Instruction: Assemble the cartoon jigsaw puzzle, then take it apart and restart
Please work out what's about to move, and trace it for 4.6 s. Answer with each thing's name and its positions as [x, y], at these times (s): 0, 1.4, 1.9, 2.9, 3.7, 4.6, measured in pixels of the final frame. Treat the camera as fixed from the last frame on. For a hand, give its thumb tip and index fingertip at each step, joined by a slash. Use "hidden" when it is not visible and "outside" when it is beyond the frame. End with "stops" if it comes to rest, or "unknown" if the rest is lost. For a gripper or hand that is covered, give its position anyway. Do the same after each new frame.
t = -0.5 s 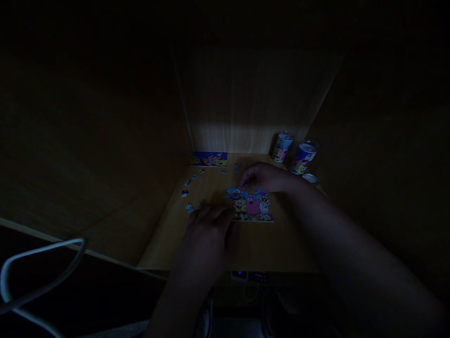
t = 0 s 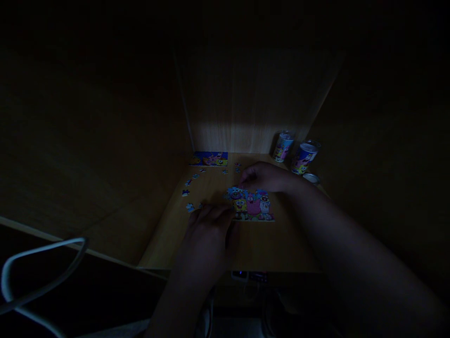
small light blue jigsaw piece: hidden [262, 175] [257, 175] [252, 180] [248, 184] [254, 189]
right hand: [241, 189]/[241, 189] [266, 169]/[264, 170] [260, 169]/[257, 173] [252, 182]/[251, 181] [249, 183]/[246, 181] [254, 191]/[253, 191]

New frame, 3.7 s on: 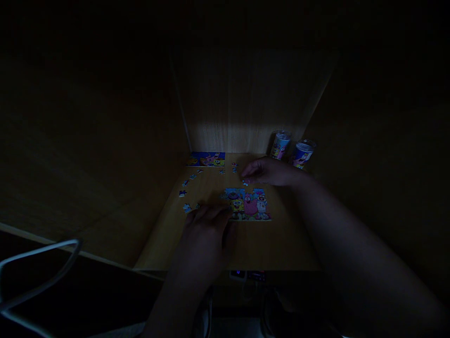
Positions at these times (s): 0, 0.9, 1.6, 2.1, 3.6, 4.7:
small light blue jigsaw piece: [245, 184] [251, 188] [251, 188] [250, 190] stops
right hand: [246, 183]/[243, 180] [251, 191]/[251, 191] [250, 189]/[252, 187] [253, 196]/[252, 191] [251, 191]/[248, 190] [247, 191]/[246, 190]

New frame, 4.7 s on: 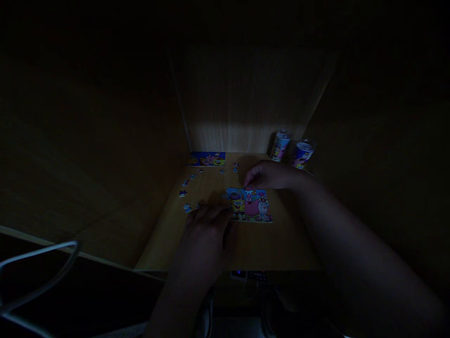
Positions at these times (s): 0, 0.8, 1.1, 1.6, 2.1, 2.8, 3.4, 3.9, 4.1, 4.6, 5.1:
right hand: [247, 191]/[246, 190] [247, 188]/[248, 185] [248, 202]/[248, 193] [263, 162]/[261, 162] [272, 167]/[274, 165] [251, 184]/[252, 181] [252, 192]/[252, 190] [253, 191]/[253, 190] [253, 192]/[253, 191] [252, 193]/[252, 190] [261, 163]/[261, 164]

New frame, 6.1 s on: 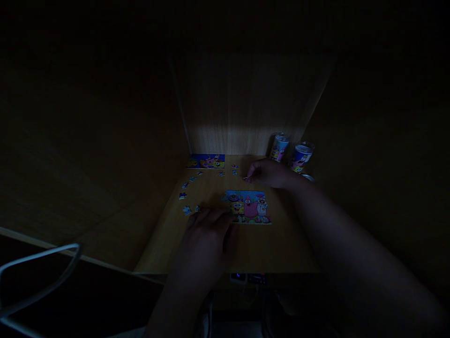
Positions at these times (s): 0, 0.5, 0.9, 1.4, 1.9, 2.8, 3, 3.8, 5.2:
small dark multicolored jigsaw piece: hidden [197, 209] [197, 209] [197, 209] [197, 209] hidden hidden [212, 211] [225, 220]
left hand: [231, 228]/[237, 221] [235, 231]/[240, 227] [225, 221]/[226, 225] [226, 223]/[229, 227] [226, 225]/[230, 231] [197, 229]/[207, 210] [198, 233]/[210, 216] [204, 221]/[213, 211] [219, 223]/[223, 221]

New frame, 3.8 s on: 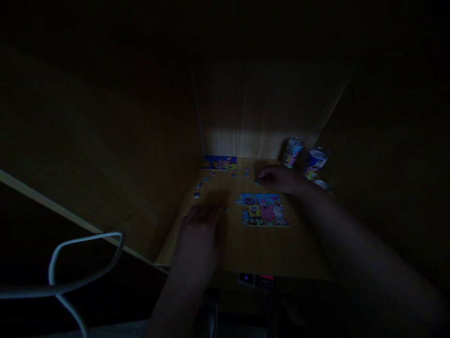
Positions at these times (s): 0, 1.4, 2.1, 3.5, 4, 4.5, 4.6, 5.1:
small blue and red jigsaw piece: [257, 183] [257, 183] [257, 183] [254, 183] [249, 185] [250, 185] stops
small dark multicolored jigsaw piece: [226, 210] [238, 220] stops
left hand: [218, 219]/[226, 210] [232, 222]/[236, 221] [237, 221]/[240, 221] [258, 244]/[256, 252] [259, 245]/[253, 258] stops
right hand: [259, 182]/[259, 182] [258, 182]/[259, 182] [258, 183]/[258, 183] [255, 183]/[255, 183] [253, 179]/[247, 180] [251, 184]/[248, 187] [251, 184]/[248, 186] [255, 180]/[249, 180]

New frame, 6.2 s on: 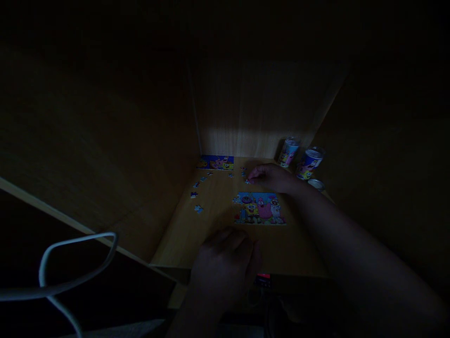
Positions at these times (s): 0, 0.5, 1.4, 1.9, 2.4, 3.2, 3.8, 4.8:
small blue and red jigsaw piece: [248, 181] [248, 182] [246, 187] [240, 195] [237, 210] stops
left hand: [255, 243]/[251, 257] [255, 243]/[251, 257] [256, 243]/[251, 256] [256, 242]/[251, 256] [249, 235]/[249, 241] [248, 234]/[248, 242] [249, 234]/[249, 241] [248, 232]/[248, 233]
right hand: [250, 182]/[248, 182] [249, 181]/[246, 181] [245, 189]/[243, 184] [239, 199]/[238, 194] [235, 211]/[235, 208] [235, 210]/[234, 210] [236, 212]/[234, 211] [246, 179]/[242, 180]

